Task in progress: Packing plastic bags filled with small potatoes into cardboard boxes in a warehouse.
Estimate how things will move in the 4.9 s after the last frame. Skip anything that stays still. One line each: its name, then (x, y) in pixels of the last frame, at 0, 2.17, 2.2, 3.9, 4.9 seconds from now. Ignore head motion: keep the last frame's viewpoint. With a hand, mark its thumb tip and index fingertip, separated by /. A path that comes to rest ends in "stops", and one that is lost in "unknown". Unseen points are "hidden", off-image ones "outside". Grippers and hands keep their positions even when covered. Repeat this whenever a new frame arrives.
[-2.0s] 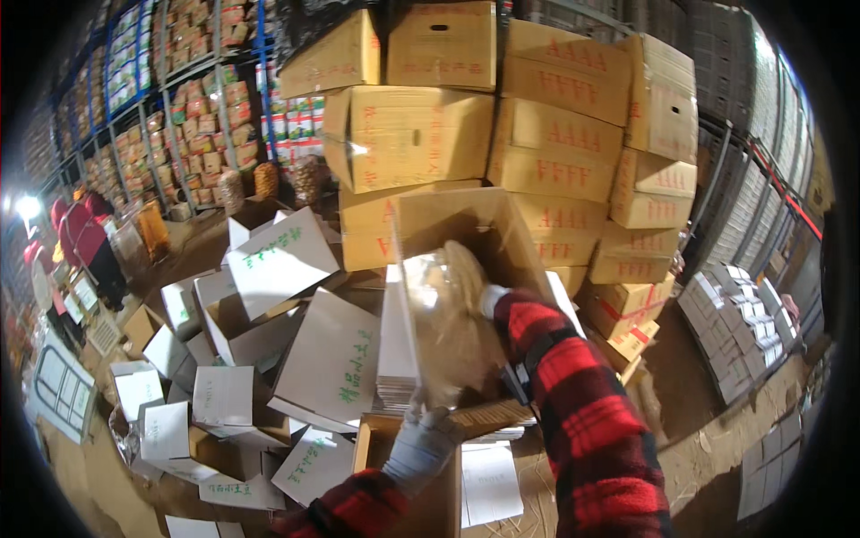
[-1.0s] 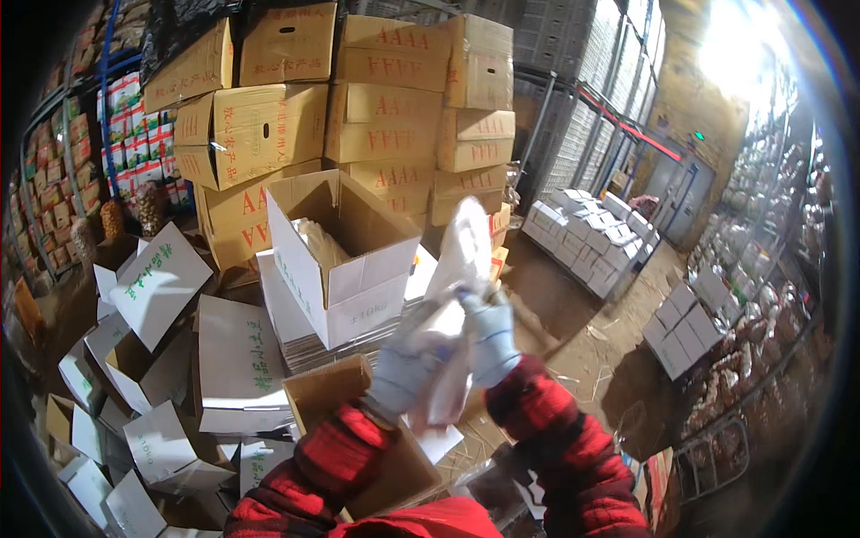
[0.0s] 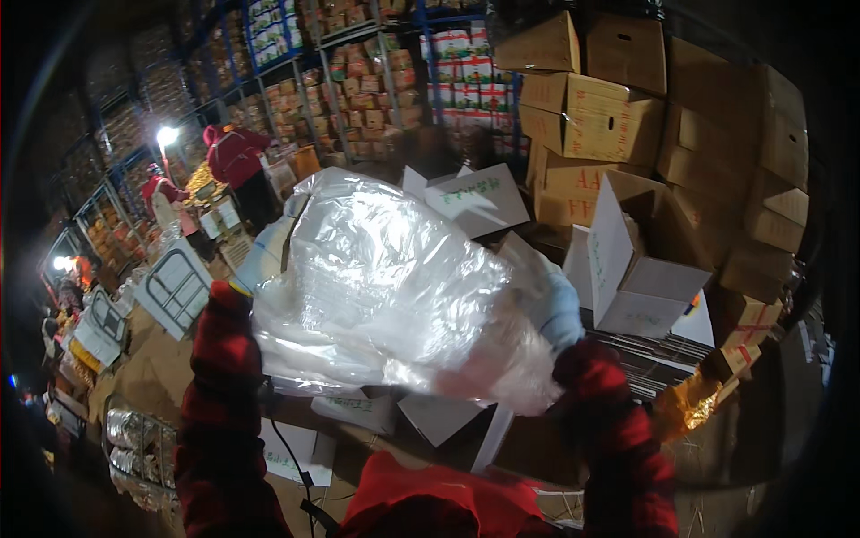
white cardboard box with raised flaps: (640, 262) (646, 254) (642, 252) (633, 245) (633, 245)
bundle of clear plastic bags: (396, 289) (384, 307) (387, 309) (449, 264) (676, 221)
left hand: (287, 243)/(300, 213) (303, 232)/(311, 207) (306, 234)/(313, 208) (369, 172)/(397, 147) (653, 127)/(647, 87)
right hand: (518, 294)/(532, 259) (622, 260)/(632, 257) (622, 263)/(632, 258) (590, 296)/(591, 283) (762, 184)/(761, 183)

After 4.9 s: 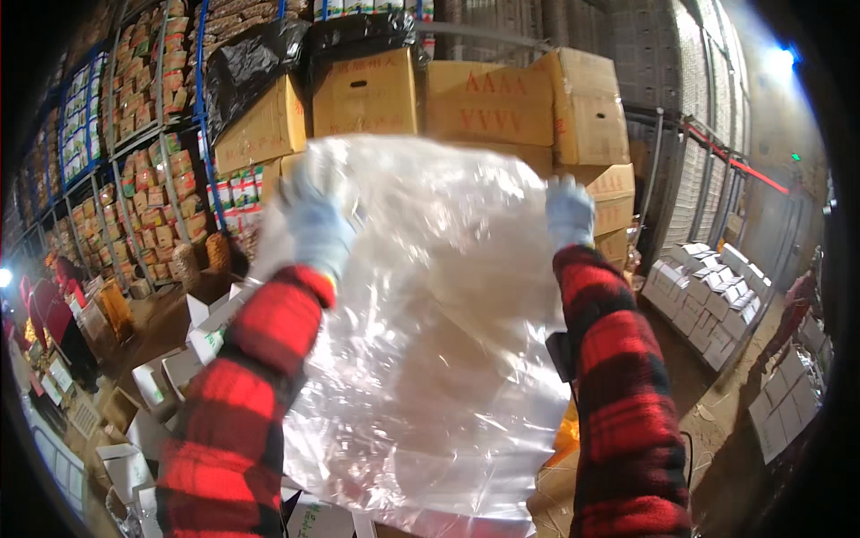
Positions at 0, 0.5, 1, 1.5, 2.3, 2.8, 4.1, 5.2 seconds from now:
bundle of clear plastic bags: (423, 323) (410, 326) (378, 338) (399, 324) (417, 359) stops
open white cardboard box with brown interior: (429, 516) (429, 516) (429, 516) (429, 516) (415, 528) (394, 529) outside outside
left hand: (363, 202)/(334, 151) (396, 318)/(382, 299) (366, 350)/(363, 337) (401, 330)/(395, 305) outside/(361, 519) (353, 534)/(347, 520) (482, 449)/(486, 440) (471, 447)/(465, 443)
right hand: (558, 194)/(556, 193) (521, 287)/(516, 283) (452, 336)/(453, 331) (463, 333)/(471, 329) (521, 429)/(537, 413) (515, 431)/(542, 403) (517, 458)/(513, 450) (531, 453)/(536, 441)

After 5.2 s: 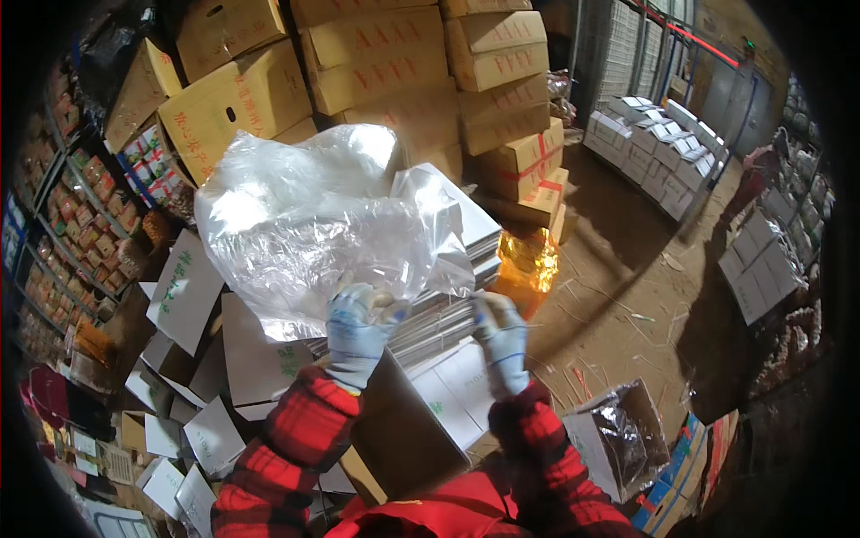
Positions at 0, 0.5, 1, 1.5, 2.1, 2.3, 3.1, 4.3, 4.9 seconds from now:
single clear plastic bag: (410, 249) (418, 263) (425, 249) (420, 245) (420, 242) (419, 242) (425, 240) (169, 227) (142, 476)
left hand: (397, 310)/(387, 306) (410, 332)/(410, 309) (423, 306)/(425, 302) (404, 274)/(405, 272) (412, 276)/(418, 271) (405, 271)/(412, 268) (424, 289)/(429, 290) (52, 249)/(48, 231) (175, 522)/(171, 512)
right hand: (472, 309)/(477, 295) (443, 320)/(444, 320) (449, 309)/(448, 314) (463, 297)/(453, 298) (457, 296)/(451, 299) (457, 296)/(449, 300) (447, 303)/(447, 301) (366, 213)/(360, 204) (194, 511)/(154, 487)

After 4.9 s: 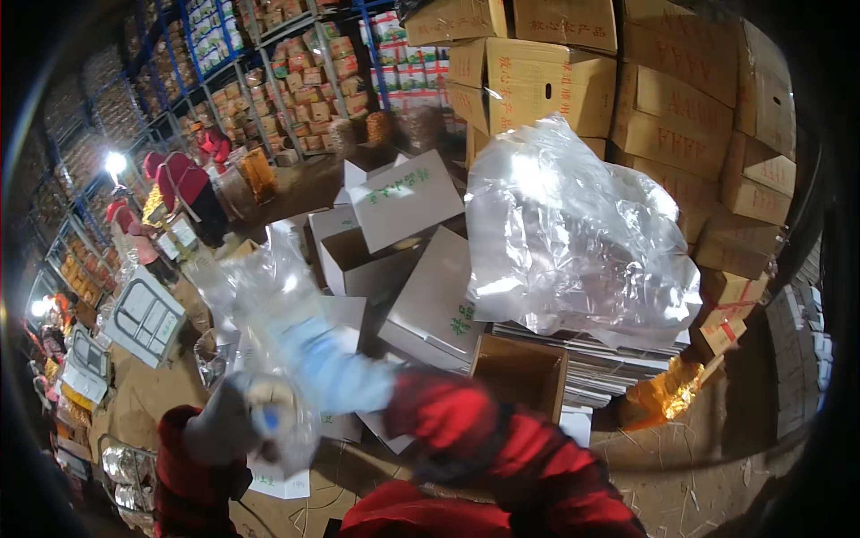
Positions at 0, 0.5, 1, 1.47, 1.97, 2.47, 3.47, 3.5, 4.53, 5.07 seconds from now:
single clear plastic bag: (262, 330) (478, 391) (453, 450) (469, 464) (467, 473) (461, 486) (455, 491) (456, 493) (453, 467) (462, 451)
open white cardboard box with brown interior: (517, 383) (517, 383) (471, 430) (454, 447) stops
left hand: (275, 402)/(280, 390) (439, 408)/(446, 402) (464, 442)/(468, 439) (471, 458)/(473, 448) (468, 471)/(472, 461) (467, 467)/(469, 468) (459, 467)/(467, 461) (459, 465)/(467, 459) (431, 424)/(429, 411) (396, 407)/(402, 394)
right hand: (282, 390)/(257, 344) (479, 412)/(487, 392) (503, 490)/(516, 485) (491, 459)/(492, 459) (490, 476)/(493, 475) (482, 493)/(483, 490) (471, 491)/(476, 490) (472, 490)/(475, 490) (472, 479)/(486, 472) (542, 464)/(547, 454)

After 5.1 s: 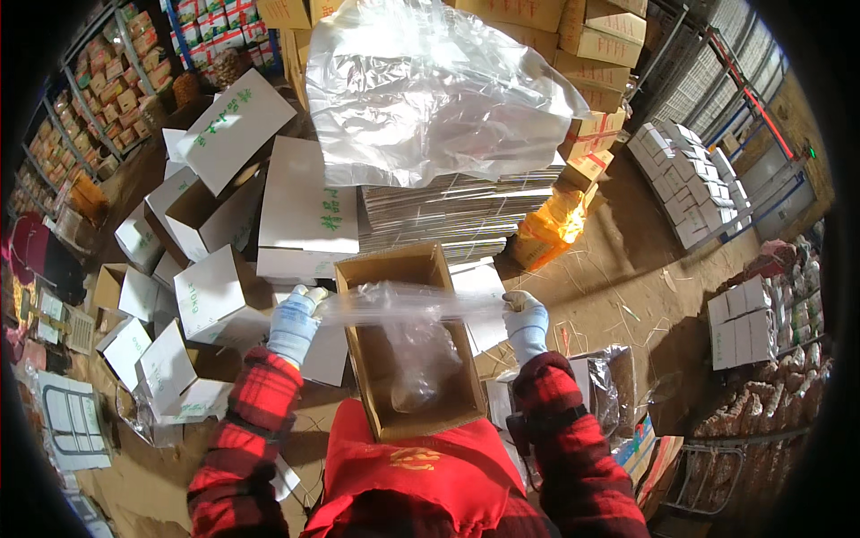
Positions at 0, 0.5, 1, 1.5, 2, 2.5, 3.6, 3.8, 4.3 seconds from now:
single clear plastic bag: (414, 330) (396, 300) (399, 311) (389, 343) (403, 316) (368, 309) (450, 281) (430, 300) (441, 309)
open white cardboard box with brown interior: (410, 343) (410, 343) (410, 343) (410, 343) (410, 343) (410, 343) (450, 287) (427, 306) (440, 303)
left hand: (328, 313)/(327, 297) (290, 278)/(287, 273) (297, 338)/(298, 327) (337, 333)/(333, 324) (300, 345)/(294, 341) (267, 303)/(276, 318) (389, 371)/(386, 360) (363, 338)/(366, 334) (363, 292)/(369, 290)
right hand: (495, 312)/(494, 301) (504, 273)/(491, 276) (537, 340)/(531, 332) (432, 353)/(442, 303) (509, 305)/(508, 289) (460, 254)/(451, 262) (500, 355)/(495, 353) (471, 359)/(467, 354) (488, 308)/(489, 304)

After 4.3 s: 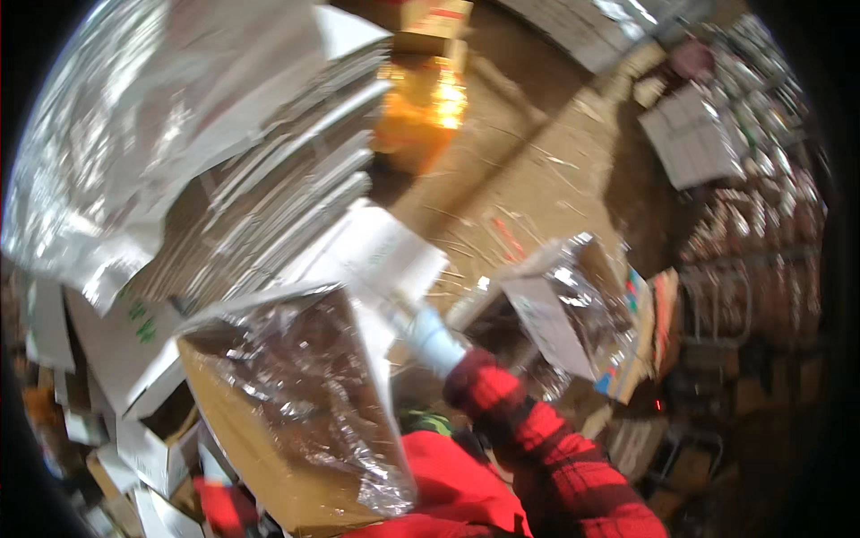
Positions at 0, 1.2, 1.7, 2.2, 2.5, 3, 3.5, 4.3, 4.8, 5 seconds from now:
single clear plastic bag: (309, 397) (537, 387) (556, 344) (561, 329) stops
open white cardboard box with brown interior: (296, 410) (535, 389) (551, 350) (530, 354) stops
taped white cardboard box with green lettering: hidden (345, 378) (345, 378) (321, 379) (303, 386) (338, 347) (332, 361) hidden hidden hidden
open white cardboard box with green lettering: (128, 343) (128, 343) (128, 343) (128, 343) (128, 343) (128, 343) (120, 339) (310, 386) (300, 356) (287, 374)
left hand: (221, 421)/(230, 401) (481, 421)/(471, 425) (544, 378)/(537, 380) (261, 431)/(259, 437) (279, 428)/(286, 422) (325, 379)/(304, 378) (128, 388)/(106, 411) (283, 483)/(239, 480) (278, 416)/(256, 406) (237, 417)/(204, 402)
right hand: (387, 312)/(389, 295) (591, 386)/(590, 381) (612, 332)/(605, 330) (439, 401)/(436, 379) (348, 413)/(352, 381) (373, 319)/(379, 298) (405, 368)/(398, 352) (372, 370)/(365, 345) (380, 364)/(381, 325) (439, 300)/(439, 279)

